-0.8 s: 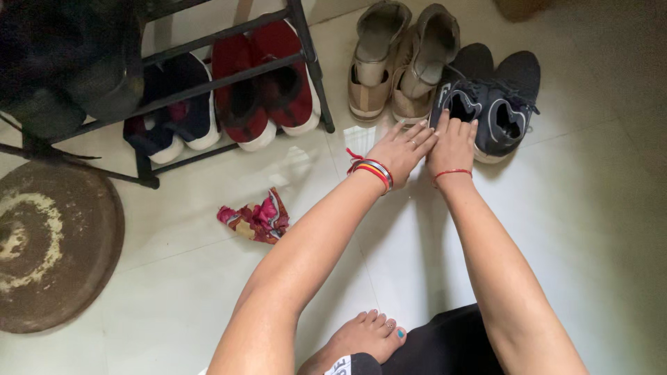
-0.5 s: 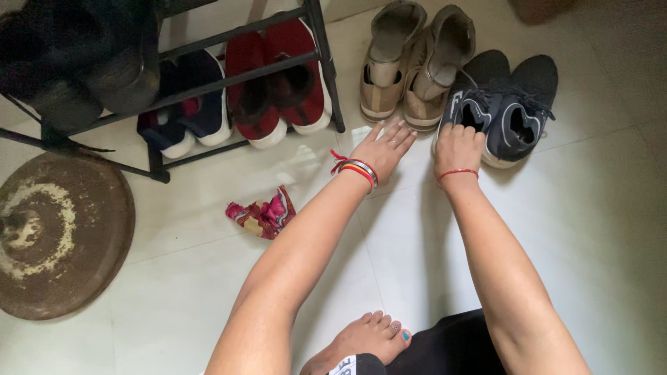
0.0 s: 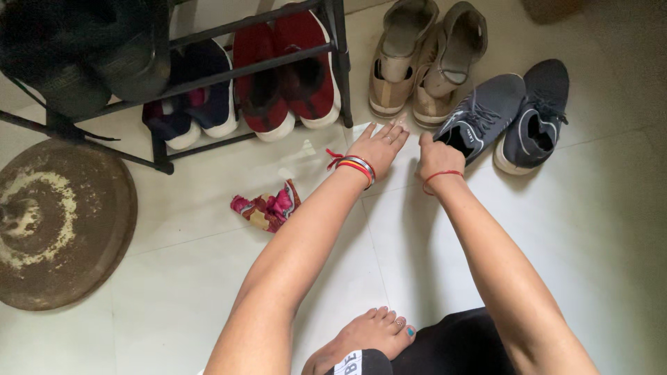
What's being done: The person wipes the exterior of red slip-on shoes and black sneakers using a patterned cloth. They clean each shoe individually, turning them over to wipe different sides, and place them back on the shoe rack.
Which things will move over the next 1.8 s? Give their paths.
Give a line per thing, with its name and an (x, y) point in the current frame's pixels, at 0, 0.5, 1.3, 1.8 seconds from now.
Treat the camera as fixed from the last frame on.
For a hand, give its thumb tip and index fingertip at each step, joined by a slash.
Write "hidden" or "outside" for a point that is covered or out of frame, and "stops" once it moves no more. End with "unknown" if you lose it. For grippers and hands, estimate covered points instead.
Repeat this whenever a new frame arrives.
black lace-up sneaker: (476, 122) (456, 144) (384, 143) (336, 150)
left hand: (383, 157)/(406, 130) (383, 159)/(401, 134) (361, 134)/(361, 131) (327, 181)/(320, 189)
right hand: (426, 164)/(427, 145) (407, 175)/(402, 155) (349, 204)/(345, 192) (305, 221)/(300, 214)

